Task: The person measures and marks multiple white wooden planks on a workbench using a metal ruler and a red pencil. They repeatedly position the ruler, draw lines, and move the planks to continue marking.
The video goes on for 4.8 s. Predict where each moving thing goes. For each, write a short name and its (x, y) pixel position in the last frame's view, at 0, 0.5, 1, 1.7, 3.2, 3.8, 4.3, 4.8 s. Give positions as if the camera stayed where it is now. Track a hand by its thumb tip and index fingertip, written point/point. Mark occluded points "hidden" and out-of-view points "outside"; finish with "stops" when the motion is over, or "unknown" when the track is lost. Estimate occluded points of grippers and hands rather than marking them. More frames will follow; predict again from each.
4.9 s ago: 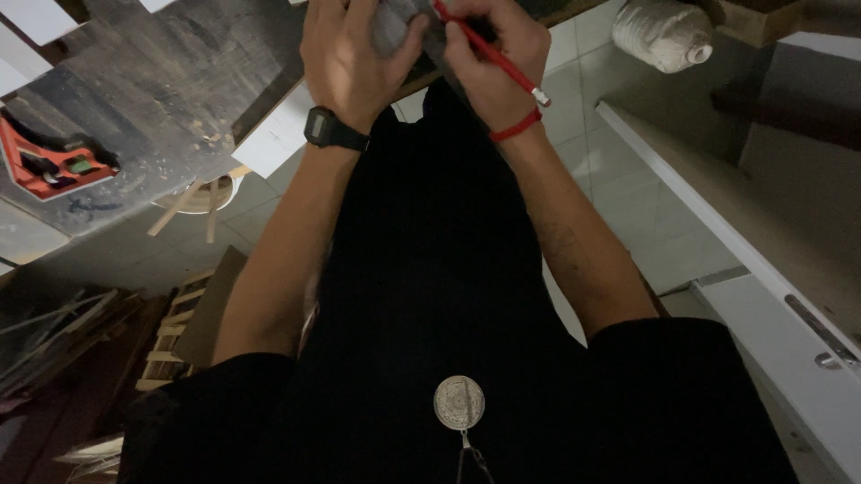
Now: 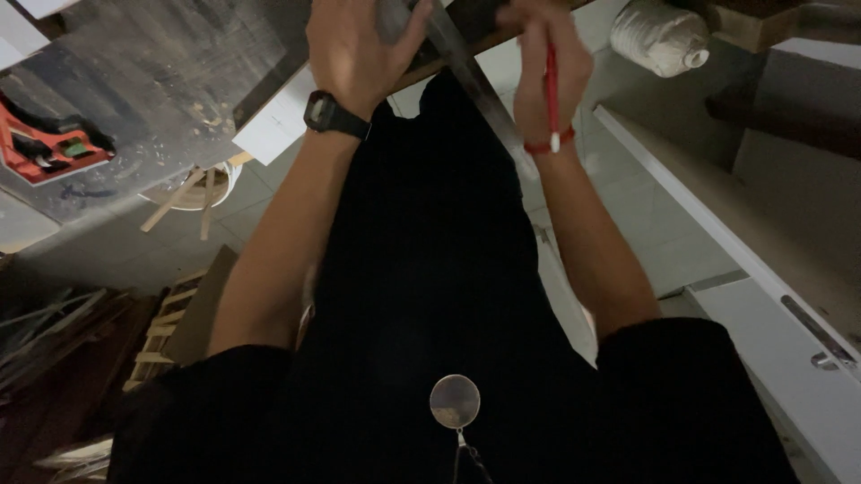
red pencil: (552, 87) (552, 128) outside outside (246, 133) (217, 140) (374, 141) outside
metal ruler: hidden (483, 35) outside outside stops
white wooden plank: hidden (314, 89) (350, 55) (340, 65) outside outside outside outside
right hand: (527, 35)/(507, 35) (521, 105)/(541, 99) outside outside (201, 122)/(240, 95) (171, 127)/(184, 92) (336, 110)/(332, 93) (540, 45)/outside

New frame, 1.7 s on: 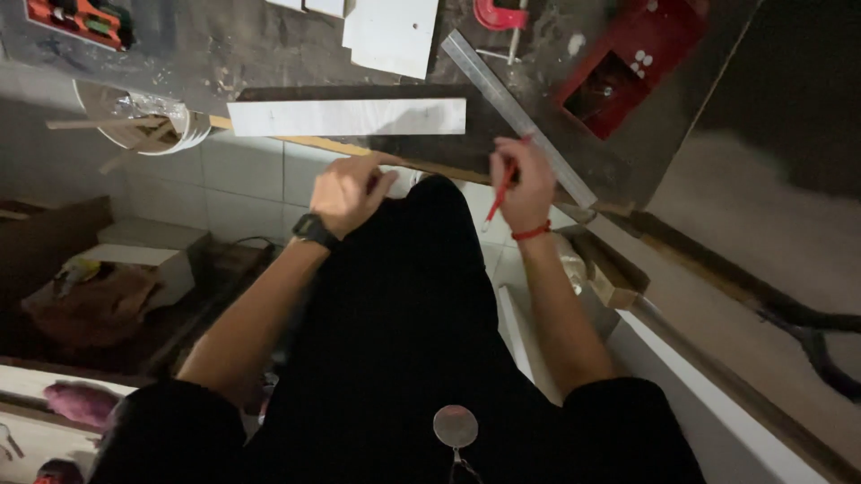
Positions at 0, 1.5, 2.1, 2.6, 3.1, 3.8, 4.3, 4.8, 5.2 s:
red pencil: (506, 180) (251, 106) (229, 94) (336, 170) (500, 160) (374, 76) outside outside (457, 193)
white wooden plank: (347, 116) outside outside outside outside stops
white wooden plank: hidden outside outside outside outside outside outside outside (354, 128)
left hand: (393, 175)/(392, 163) (184, 137)/(192, 66) (195, 68)/outside (213, 6)/outside (415, 177)/(470, 131) (266, 107)/(305, 103) outside (178, 21)/outside (232, 104)/(225, 83)
right hand: (492, 153)/(496, 151) (225, 78)/(269, 84) (203, 64)/(234, 54) (325, 135)/(330, 126) (459, 168)/(488, 135) (339, 30)/(336, 20) outside unknown

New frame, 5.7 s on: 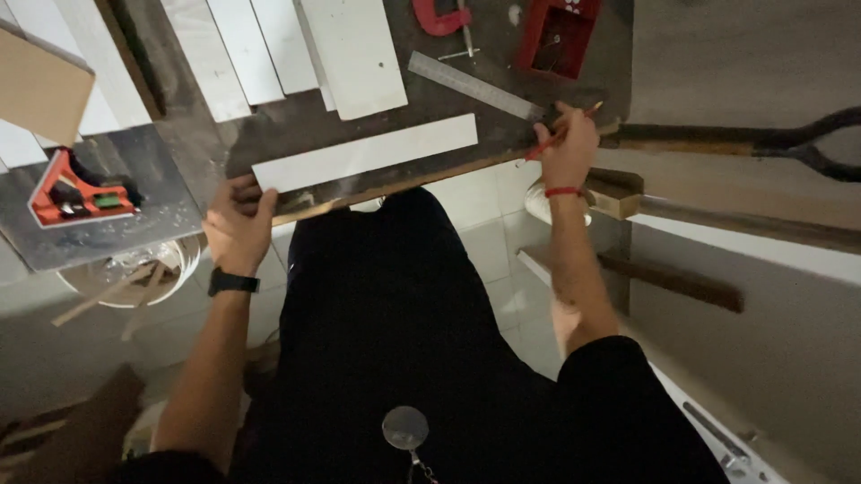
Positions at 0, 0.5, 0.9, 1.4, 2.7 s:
red pencil: (560, 133) (585, 154) (625, 159) (501, 132) (490, 149)
metal ruler: (484, 91) (493, 106) (503, 125) (374, 158) (364, 153)
right hand: (538, 125)/(559, 105) (563, 143)/(584, 142) (589, 143)/(618, 148) (464, 124)/(492, 123) (460, 136)/(483, 143)

